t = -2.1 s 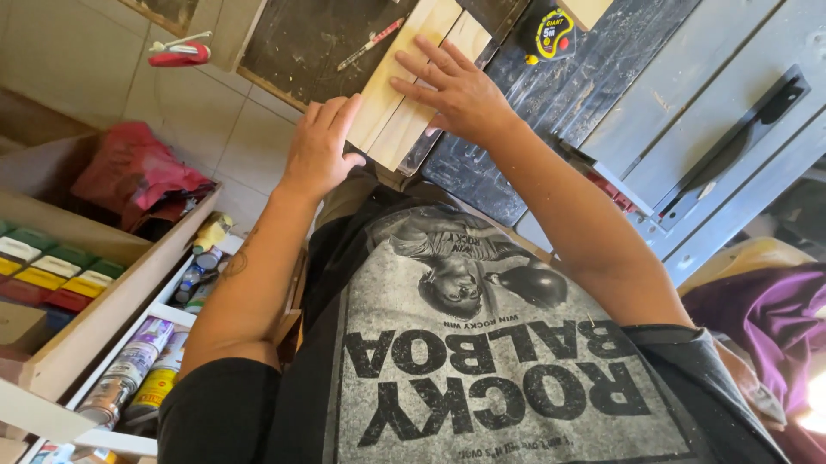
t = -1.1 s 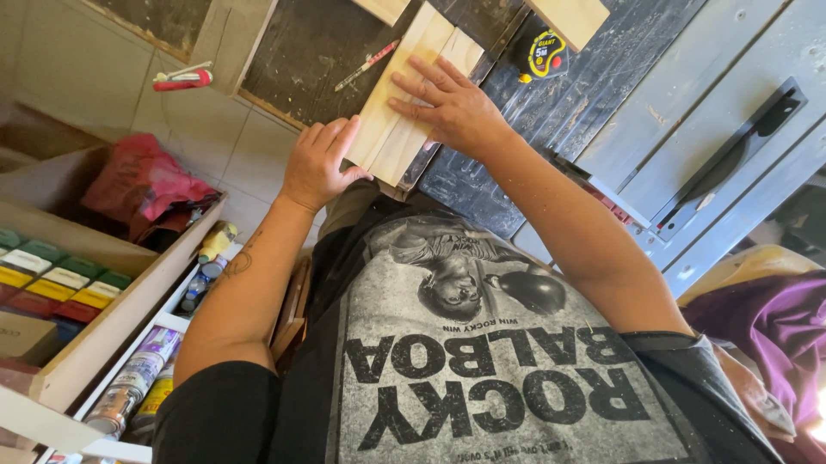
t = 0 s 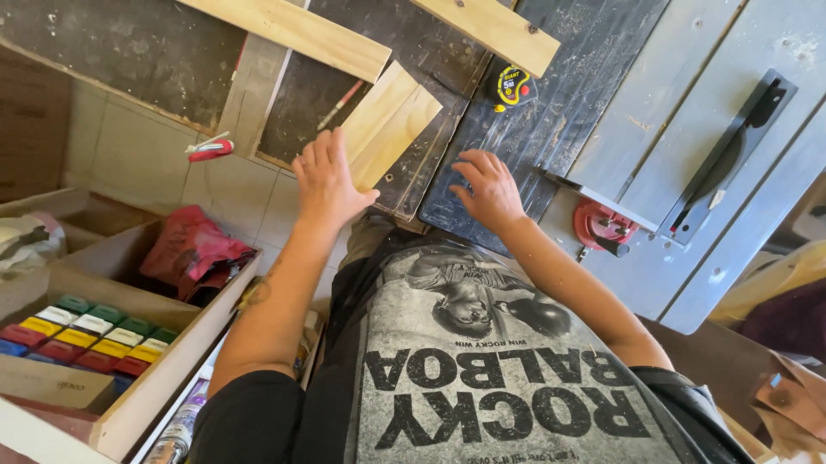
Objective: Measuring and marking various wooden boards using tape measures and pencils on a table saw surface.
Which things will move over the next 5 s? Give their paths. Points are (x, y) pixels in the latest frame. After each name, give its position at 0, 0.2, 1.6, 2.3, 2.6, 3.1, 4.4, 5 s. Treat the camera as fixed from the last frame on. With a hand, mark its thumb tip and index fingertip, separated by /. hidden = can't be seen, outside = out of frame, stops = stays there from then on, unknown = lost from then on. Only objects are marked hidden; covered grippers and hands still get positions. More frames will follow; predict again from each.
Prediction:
bunch of short pine boards: (386, 126) (379, 124) (371, 130) (387, 134) outside hidden hidden hidden
long pine board with an angled end: (277, 22) (277, 22) (277, 22) (277, 22) (277, 22) (277, 22) outside (344, 131)
left hand: (368, 195)/(338, 129) (390, 189)/(378, 149) (419, 187)/(406, 122) (374, 174)/(333, 115) outside outside (265, 18)/(227, 22) (312, 99)/(316, 103)
right hand: (449, 188)/(455, 169) (430, 200)/(436, 189) (397, 201)/(403, 178) (447, 151)/(455, 134) (446, 148)/(452, 126) (448, 148)/(451, 127) (489, 130)/(443, 118) (495, 253)/(515, 198)

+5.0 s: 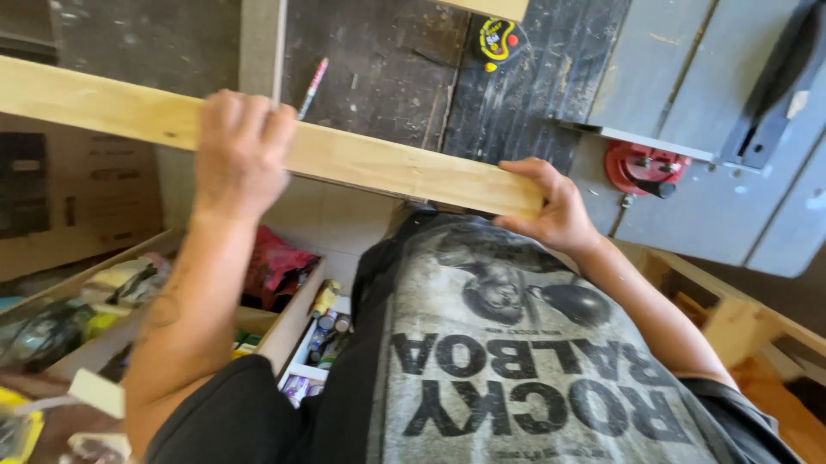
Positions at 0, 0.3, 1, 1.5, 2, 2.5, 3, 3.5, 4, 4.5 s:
long pine board with an angled end: (258, 139) (323, 151) (454, 134) (544, 139) (578, 145) (563, 150) (542, 163) (556, 183) (561, 169) (503, 153)
red miter gauge with metal fence: (644, 165) (644, 165) (640, 178) (634, 205) (634, 207) (633, 211) (652, 212) (640, 224) stops
left hand: (276, 114)/(283, 116) (383, 157)/(371, 138) (484, 186)/(482, 115) (567, 177)/(582, 130) (587, 206)/(611, 141) (518, 166)/(564, 131) (528, 161)/(536, 162) (517, 174)/(523, 188) (366, 199)/(347, 150) (341, 185)/(233, 181)
right hand: (495, 223)/(505, 163) (543, 220)/(580, 172) (630, 193)/(643, 188) (618, 221)/(637, 216) (616, 224)/(641, 213) (611, 225)/(635, 215) (629, 236)/(668, 233) (602, 188)/(602, 192) (585, 173)/(585, 169) (577, 156)/(574, 154)

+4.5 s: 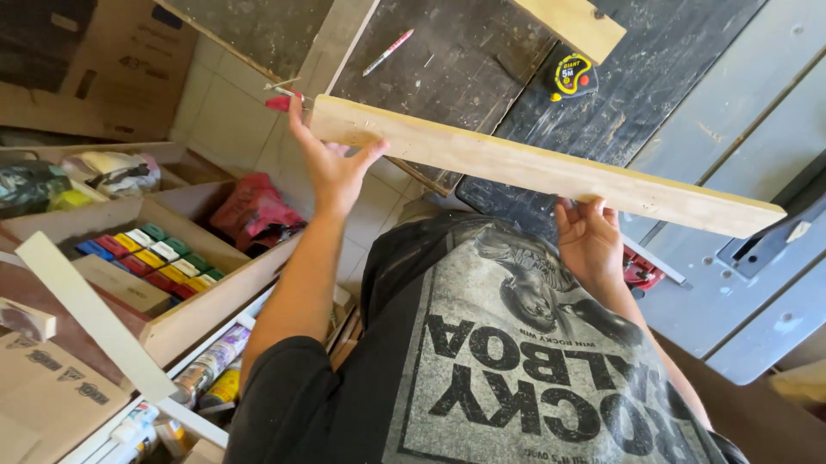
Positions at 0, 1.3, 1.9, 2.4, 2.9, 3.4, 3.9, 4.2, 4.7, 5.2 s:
long pine board with an angled end: (542, 168) (733, 143) outside (811, 210) outside (817, 166) (808, 132) (782, 126) (700, 165) (690, 151)
left hand: (384, 141)/(287, 97) (757, 117)/(711, 126) outside outside outside (649, 256)/(676, 53) (568, 162)/(573, 124) (550, 160)/(556, 119) (480, 238)/(519, 230) (484, 227)/(522, 207)
right hand: (600, 200)/(597, 197) outside unknown

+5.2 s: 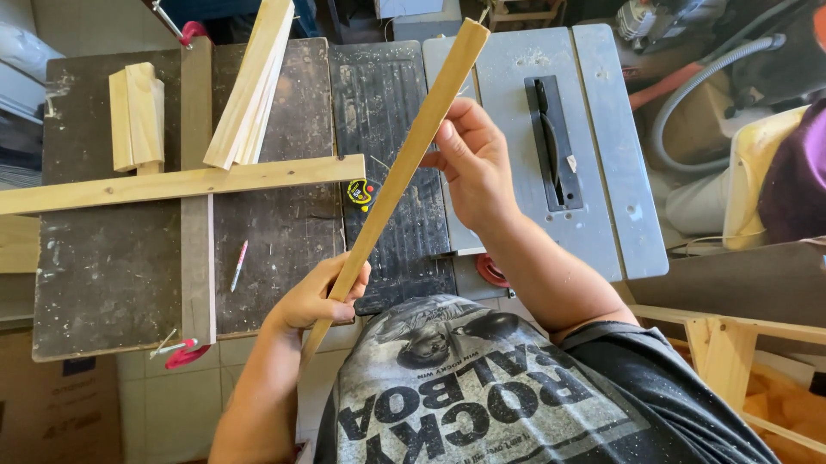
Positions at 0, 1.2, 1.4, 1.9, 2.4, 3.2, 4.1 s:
long pine board with an angled end: (394, 187) (417, 214) (427, 230) (482, 233) (499, 227) (495, 235) (501, 219)
red miter gauge with metal fence: (492, 269) (492, 269) (492, 269) (492, 269) (492, 269) (510, 265) (500, 252)
left hand: (357, 313)/(371, 281) (369, 295)/(357, 257) (381, 283)/(369, 247) (465, 249)/(480, 215) (504, 235)/(514, 210) (500, 264)/(508, 222) (499, 243)/(510, 205)
right hand: (442, 123)/(430, 114) (525, 181)/(482, 179) (498, 206)/(490, 199) (567, 243)/(571, 235) (552, 274)/(558, 269) (519, 276)/(534, 253) (512, 269)/(527, 240)

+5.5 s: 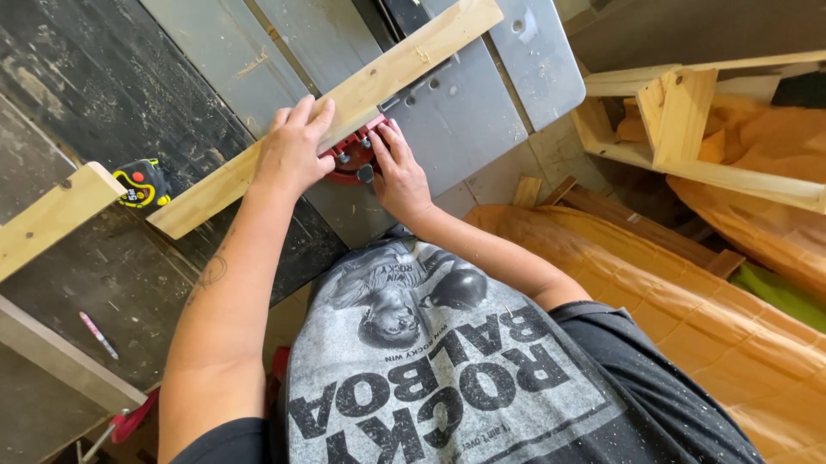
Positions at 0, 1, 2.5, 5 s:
long pine board with an angled end: (330, 116) (299, 118) (279, 110) (244, 134)
red miter gauge with metal fence: (354, 152) (353, 134) (343, 123) (333, 130)
left hand: (328, 159)/(330, 104) (324, 147)/(316, 88) (318, 131)/(304, 74) (306, 171)/(279, 93)
right hand: (373, 171)/(369, 132) (360, 157)/(367, 114) (353, 144)/(360, 98) outside

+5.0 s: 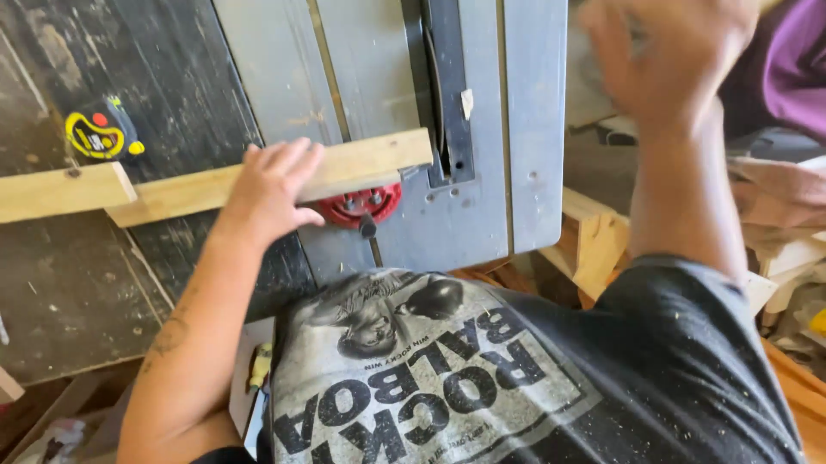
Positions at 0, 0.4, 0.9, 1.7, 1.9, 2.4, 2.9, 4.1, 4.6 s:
long pine board with an angled end: (274, 178) (272, 169) (292, 198) (321, 198) (323, 196) (319, 195) (315, 194) (309, 181) (308, 166)
red miter gauge with metal fence: (360, 202) (360, 202) (364, 227) (361, 223) (360, 221) (360, 219) (359, 216) (355, 204) (353, 192)
left hand: (317, 228)/(323, 156) (225, 209)/(229, 149) (245, 224)/(256, 191) (341, 226)/(351, 182) (342, 222)/(351, 181) (340, 222)/(349, 181) (342, 218)/(349, 177) (339, 204)/(348, 164) (336, 191)/(343, 149)
right hand: (577, 59)/(588, 87) (340, 268)/(364, 215) (360, 266)/(379, 241) (362, 248)/(374, 229) (363, 248)/(373, 228) (362, 247)/(373, 227) (363, 242)/(371, 223) (363, 230)/(367, 210) (360, 219)/(365, 200)

